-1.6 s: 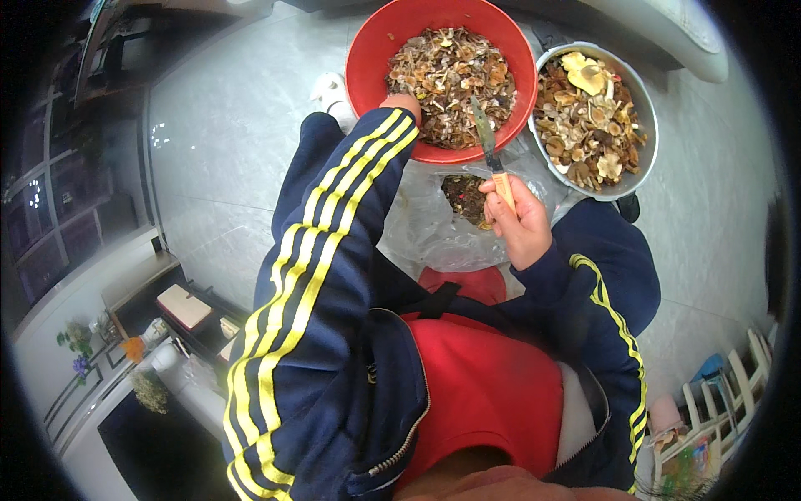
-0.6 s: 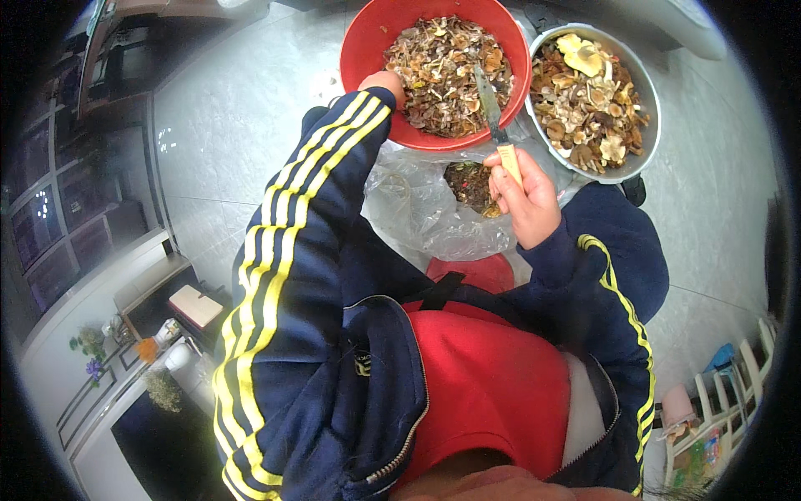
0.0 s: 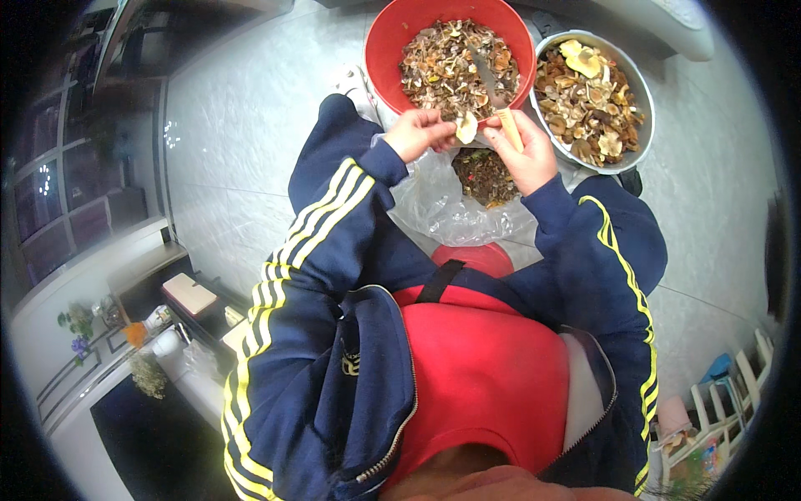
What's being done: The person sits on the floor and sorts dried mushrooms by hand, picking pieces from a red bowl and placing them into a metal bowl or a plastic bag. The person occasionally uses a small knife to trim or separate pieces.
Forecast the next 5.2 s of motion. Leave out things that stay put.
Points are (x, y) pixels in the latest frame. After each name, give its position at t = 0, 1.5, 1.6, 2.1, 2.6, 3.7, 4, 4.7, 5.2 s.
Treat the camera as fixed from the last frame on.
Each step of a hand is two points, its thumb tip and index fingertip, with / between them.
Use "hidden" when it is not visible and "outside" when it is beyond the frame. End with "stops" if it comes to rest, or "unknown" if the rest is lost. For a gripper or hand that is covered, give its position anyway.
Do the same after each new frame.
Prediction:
small knife with yellow handle: (498, 101) (517, 167) (515, 166) (523, 161) (509, 175) (500, 181) (506, 174) stops
pale yellow mushroom: (466, 127) (497, 206) (497, 207) (501, 201) (498, 223) stops
left hand: (453, 125)/(453, 132) (479, 205)/(478, 195) (485, 216)/(486, 205) (463, 204)/(462, 197) (493, 228)/(494, 212) (495, 226)/(496, 220) (488, 218)/(487, 209) (487, 221)/(492, 209) (488, 224)/(487, 218)
right hand: (488, 131)/(492, 123) (521, 200)/(513, 194) (519, 199)/(511, 193) (526, 194)/(518, 190) (516, 207)/(506, 198) (504, 218)/(499, 204) (510, 211)/(503, 198) stops

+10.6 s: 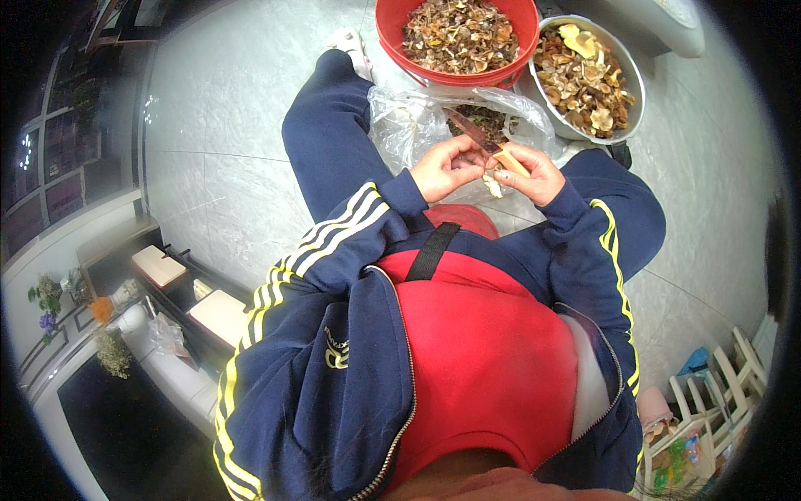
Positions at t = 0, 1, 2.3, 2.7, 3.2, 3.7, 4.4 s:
small knife with yellow handle: (489, 145) (493, 130) (493, 133) (493, 134) (499, 124) (499, 123) (479, 151)
pale yellow mushroom: (492, 182) (495, 181) (491, 189) (489, 187) (490, 171) (481, 168) (455, 151)
left hand: (483, 172)/(491, 156) (487, 182)/(490, 171) (487, 182)/(490, 182) (481, 162)/(486, 162) (483, 156)/(487, 150) (477, 158)/(479, 155) (461, 150)/(463, 143)
right hand: (498, 176)/(491, 168) (500, 162)/(492, 156) (499, 172)/(492, 157) (498, 173)/(492, 159) (500, 157)/(498, 154) (502, 145)/(497, 143) (494, 168)/(490, 152)

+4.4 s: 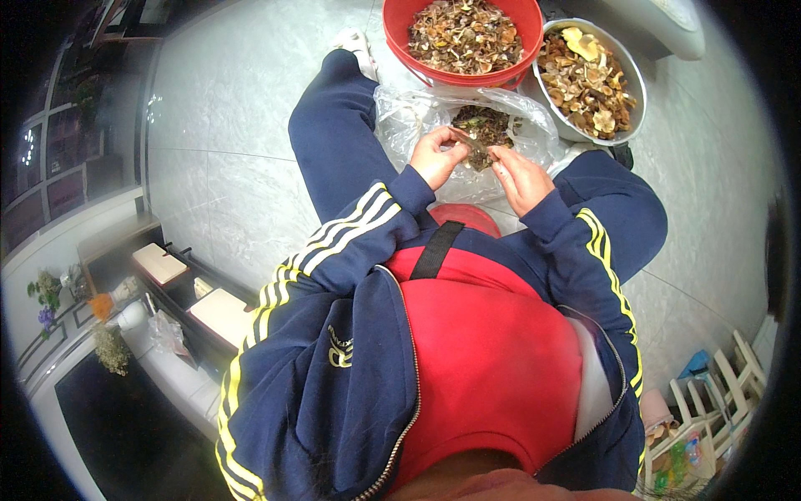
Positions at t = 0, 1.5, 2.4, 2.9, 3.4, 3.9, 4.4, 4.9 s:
pale yellow mushroom: (461, 149) (469, 156) (476, 158) (473, 156) (459, 153) stops
left hand: (466, 149)/(469, 142) (465, 145)/(471, 143) (469, 144)/(477, 144) (465, 143)/(479, 142) (457, 137)/(471, 140) (457, 136)/(479, 139) (454, 145)/(473, 149) (458, 143)/(478, 147)

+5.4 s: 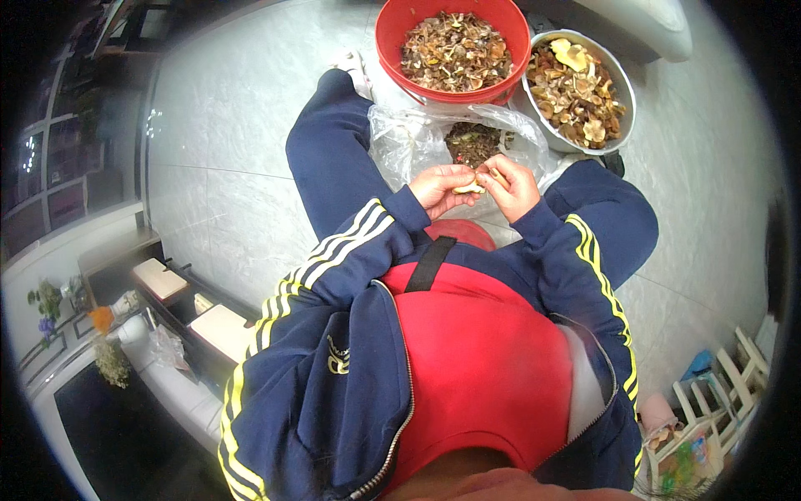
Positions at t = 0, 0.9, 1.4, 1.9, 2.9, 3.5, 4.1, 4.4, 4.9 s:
small knife with yellow handle: (491, 173) (500, 118) (509, 103) (508, 108) (522, 125) (560, 117) (559, 119) (575, 126) (583, 132)
pale yellow mushroom: (469, 187) (462, 154) outside outside hidden hidden hidden hidden hidden
left hand: (468, 173)/(480, 176) (463, 150)/(462, 143) outside outside (461, 119)/(467, 117) (454, 118)/(461, 114) (417, 17)/(427, 17) stops
right hand: (482, 177)/(483, 173) (494, 132)/(488, 128) (503, 127)/(493, 119) (501, 123)/(493, 116) (524, 133)/(525, 120) (558, 132)/(567, 120) (560, 138)/(568, 129) (576, 144)/(584, 137) (579, 148)/(588, 147)

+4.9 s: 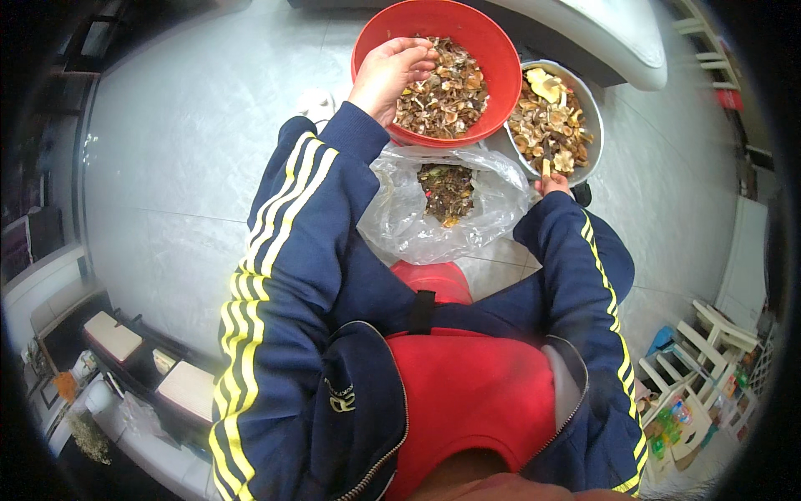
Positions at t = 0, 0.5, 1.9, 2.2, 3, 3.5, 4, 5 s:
handful of small brown mushrooms: hidden (462, 87) (495, 87) (505, 154) (464, 200) (450, 183) (460, 196) (478, 188)
left hand: (423, 48)/(431, 45) (422, 45)/(428, 42) (458, 82)/(458, 77) (490, 141)/(490, 142) (454, 156)/(482, 175) (448, 149)/(466, 163) (464, 157)/(481, 174) (482, 170)/(487, 180)
right hand: (544, 173)/(551, 172) (466, 87)/(465, 81) (505, 78)/(495, 75) (518, 143)/(503, 138) (481, 213)/(476, 178) (492, 211)/(488, 190) (477, 203)/(477, 191) (504, 181)/(496, 179)

